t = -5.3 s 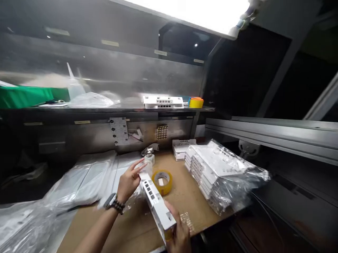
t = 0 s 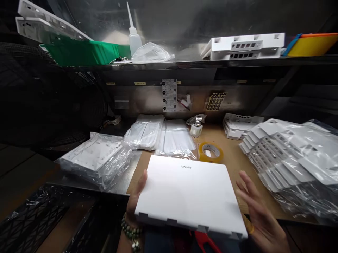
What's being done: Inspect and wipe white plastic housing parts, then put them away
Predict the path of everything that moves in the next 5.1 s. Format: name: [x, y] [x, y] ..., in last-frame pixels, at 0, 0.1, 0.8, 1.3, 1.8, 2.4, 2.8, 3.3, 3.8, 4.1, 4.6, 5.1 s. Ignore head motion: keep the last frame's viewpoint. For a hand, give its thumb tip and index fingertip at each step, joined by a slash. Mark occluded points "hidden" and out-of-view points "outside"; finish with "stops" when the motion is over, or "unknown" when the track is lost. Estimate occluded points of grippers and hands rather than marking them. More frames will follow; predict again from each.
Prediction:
white plastic router housing: [189, 195] [189, 193] [180, 192] [180, 188] [187, 192] [168, 189] [168, 166] [165, 171] [167, 169] [167, 168] [167, 167] [171, 170]
small white wipe: [208, 153] [208, 153] [208, 153] [208, 153] [208, 153] [208, 153] [206, 140] [203, 124] [197, 119] [197, 118] [195, 119] [179, 161]
left hand: [145, 172]/[168, 172] [140, 175]/[166, 174] [130, 173]/[156, 173] [148, 181]/[152, 178] [161, 195]/[161, 194] [161, 197]/[160, 189] [166, 180]/[168, 169] [167, 180]/[171, 169] [165, 180]/[170, 168] [166, 180]/[171, 168] [167, 181]/[172, 168] [170, 182]/[175, 170]
right hand: [239, 215]/[236, 196] [236, 211]/[243, 184] [242, 232]/[226, 195] [232, 215]/[223, 196] [225, 203]/[219, 193] [214, 174]/[207, 168] [203, 152]/[204, 151] [201, 121]/[200, 122] [198, 121]/[200, 119] [196, 123]/[197, 120] [195, 121]/[194, 121] [184, 161]/[181, 160]

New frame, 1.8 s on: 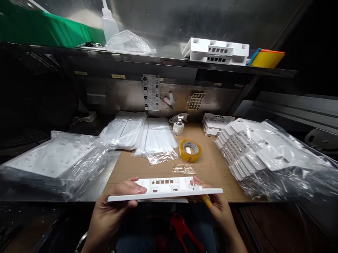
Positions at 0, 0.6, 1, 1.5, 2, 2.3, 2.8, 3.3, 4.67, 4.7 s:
white plastic router housing: [165, 190] [146, 189] [147, 165] [144, 170] [146, 168] [146, 168] [146, 167] [151, 169] [151, 167] [150, 166]
small white wipe: [189, 150] [189, 150] [187, 137] [184, 122] [179, 117] [179, 116] [176, 118] [159, 159] [195, 136] [196, 137]
left hand: [135, 197]/[136, 196] [135, 199]/[136, 191] [145, 181]/[147, 169] [146, 180]/[150, 168] [145, 180]/[150, 167] [145, 180]/[150, 167] [146, 181]/[151, 167] [149, 181]/[155, 169] [149, 178]/[152, 169] [149, 177]/[151, 168]
right hand: [200, 196]/[195, 187] [191, 170]/[186, 164] [184, 149]/[185, 148] [182, 119]/[182, 121] [180, 120]/[181, 118] [178, 121]/[179, 119] [176, 119]/[176, 119] [163, 159]/[160, 158] [196, 139]/[195, 138] [197, 140]/[196, 138]

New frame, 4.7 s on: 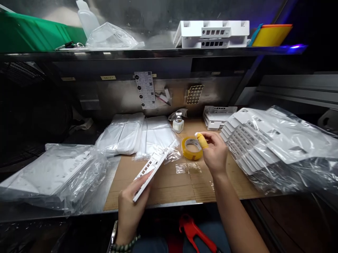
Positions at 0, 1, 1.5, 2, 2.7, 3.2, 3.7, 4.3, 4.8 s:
white plastic router housing: [151, 171] [160, 171] [156, 171] [152, 175] [144, 175] [137, 186] [139, 194] [153, 197] [158, 178]
small white wipe: [197, 134] [186, 168] [166, 202] [143, 219] [185, 177] [189, 177] [193, 156] [189, 147] [159, 163]
left hand: [150, 184]/[152, 174] [123, 184]/[131, 159] [124, 166]/[141, 154] [124, 168]/[124, 155] [107, 177]/[115, 161] [91, 186]/[105, 165] [98, 197]/[100, 179] [111, 197]/[110, 180] [152, 178]/[146, 160]
right hand: [199, 138]/[198, 136] [189, 181]/[184, 168] [171, 212]/[163, 204] [150, 224]/[140, 224] [191, 184]/[186, 180] [199, 181]/[192, 177] [199, 160]/[194, 157] [198, 152]/[192, 149] [168, 167]/[165, 163]

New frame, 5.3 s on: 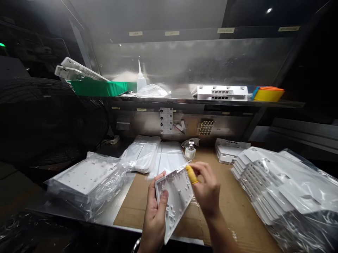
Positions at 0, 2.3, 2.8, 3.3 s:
white plastic router housing: [175, 199] outside outside [213, 223]
small white wipe: [187, 165] [201, 178] [201, 178] hidden
clear plastic bag: [170, 156] [170, 156] [170, 156] [177, 163]
left hand: [165, 188]/[159, 175] outside unknown

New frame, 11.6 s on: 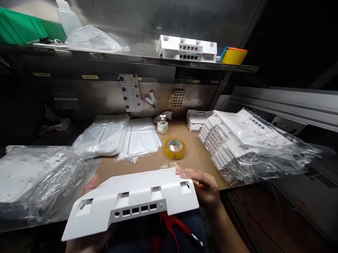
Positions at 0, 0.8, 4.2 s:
white plastic router housing: [132, 201] [126, 192] [123, 196]
small white wipe: [172, 148] [172, 148] [175, 155]
left hand: [97, 183]/[114, 179] [89, 190]/[104, 180] [85, 211]/[96, 188]
right hand: [187, 183]/[182, 176] [180, 147]/[178, 144] [175, 163]/[176, 155]

